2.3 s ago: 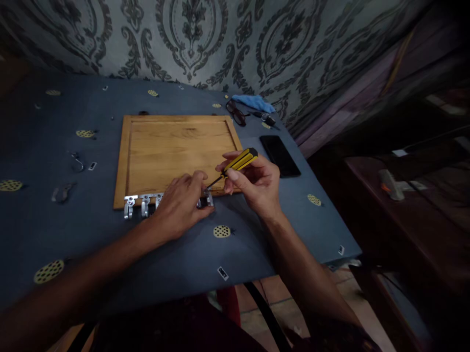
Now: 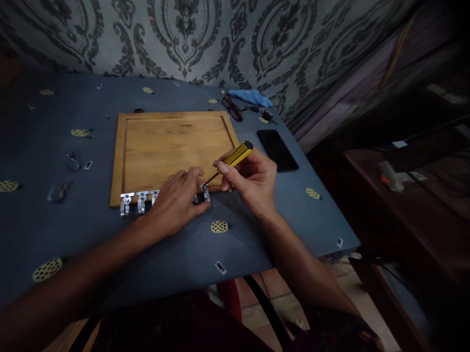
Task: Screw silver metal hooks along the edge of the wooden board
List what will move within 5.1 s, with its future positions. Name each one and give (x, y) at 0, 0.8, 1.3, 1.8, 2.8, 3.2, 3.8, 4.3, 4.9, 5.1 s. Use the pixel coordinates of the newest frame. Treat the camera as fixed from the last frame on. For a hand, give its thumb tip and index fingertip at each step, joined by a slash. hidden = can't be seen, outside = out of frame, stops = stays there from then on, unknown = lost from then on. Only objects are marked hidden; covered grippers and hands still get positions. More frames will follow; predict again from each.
yellow and black screwdriver: (231, 160) (210, 153) (221, 156) (223, 159) (229, 153) (226, 154) (222, 157) (224, 158) (223, 158) (224, 162)
right hand: (213, 165)/(222, 165) (196, 163)/(210, 154) (206, 167)/(218, 161) (208, 169)/(216, 162) (216, 153)/(225, 159) (210, 158)/(221, 160) (211, 167)/(212, 161) (217, 161)/(210, 151) (216, 163)/(211, 155) (211, 168)/(221, 163)

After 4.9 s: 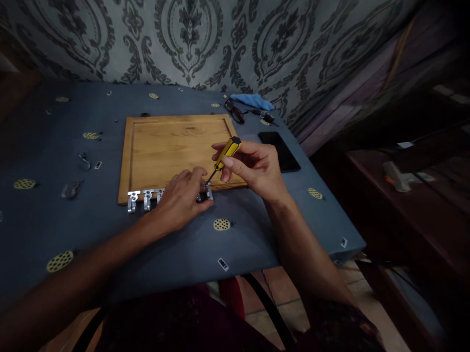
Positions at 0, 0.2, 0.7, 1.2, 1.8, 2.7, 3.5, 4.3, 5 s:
yellow and black screwdriver: (225, 156) (226, 160) (233, 151) (228, 153) (228, 158) (224, 162) (230, 153) (224, 157) (229, 154)
right hand: (218, 160)/(214, 153) (214, 165)/(223, 162) (225, 154)/(224, 149) (219, 154)/(222, 151) (212, 166)/(226, 160) (209, 174)/(219, 165) (211, 163)/(229, 161) (208, 169)/(220, 163) (211, 165)/(227, 161)

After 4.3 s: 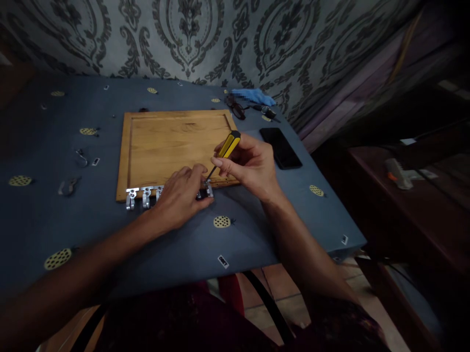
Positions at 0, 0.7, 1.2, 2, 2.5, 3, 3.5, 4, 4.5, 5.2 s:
yellow and black screwdriver: (225, 153) (230, 149) (227, 150) (232, 146) (226, 148) (222, 151) (220, 151) (223, 153) (234, 147) (204, 156)
right hand: (208, 164)/(220, 159) (211, 161)/(228, 157) (208, 163)/(225, 158) (210, 155)/(229, 155) (208, 158)/(226, 157) (207, 167)/(220, 161) (208, 166)/(216, 161) (206, 166)/(213, 163) (212, 152)/(229, 160) (203, 162)/(200, 153)

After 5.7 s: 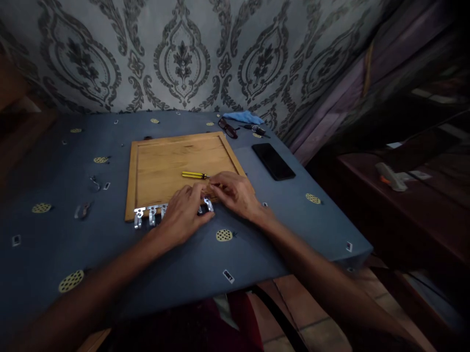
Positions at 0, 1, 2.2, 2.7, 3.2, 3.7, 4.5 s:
yellow and black screwdriver: (201, 176) (201, 176) (177, 153) (204, 165) (211, 169) stops
left hand: (209, 211)/(206, 194) (209, 213)/(207, 194) (187, 142)/(176, 143) (209, 153)/(201, 155) (218, 158)/(210, 158) (215, 163)/(217, 152) (214, 167)/(217, 154)
right hand: (211, 185)/(207, 186) (218, 208)/(206, 208) (219, 209)/(206, 208) (220, 208)/(206, 207) (220, 208)/(207, 207) (221, 208)/(206, 206) (217, 212)/(206, 207)

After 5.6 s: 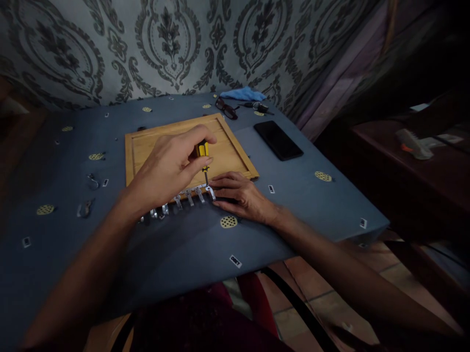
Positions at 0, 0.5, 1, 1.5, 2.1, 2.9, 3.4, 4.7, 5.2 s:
yellow and black screwdriver: (204, 160) (183, 143) (194, 156) (193, 157) (193, 147) (189, 164) stops
left hand: (209, 160)/(215, 146) (197, 143)/(204, 128) (207, 152)/(208, 144) (206, 152)/(206, 144) (200, 151)/(207, 143) (206, 207)/(189, 189) (205, 202)/(189, 194) (203, 200)/(187, 188) (213, 204)/(205, 187)

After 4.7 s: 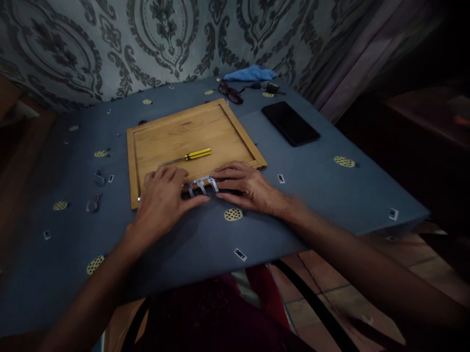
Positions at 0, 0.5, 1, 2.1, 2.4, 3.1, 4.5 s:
yellow and black screwdriver: (189, 157) (189, 157) (189, 157) (189, 157) (189, 157) (189, 135) (205, 142)
left hand: (205, 193)/(189, 180) (216, 197)/(207, 180) (221, 194)/(209, 180) (204, 176)/(201, 166) (174, 160)/(174, 153) (192, 138)/(190, 135) (210, 145)/(214, 119)

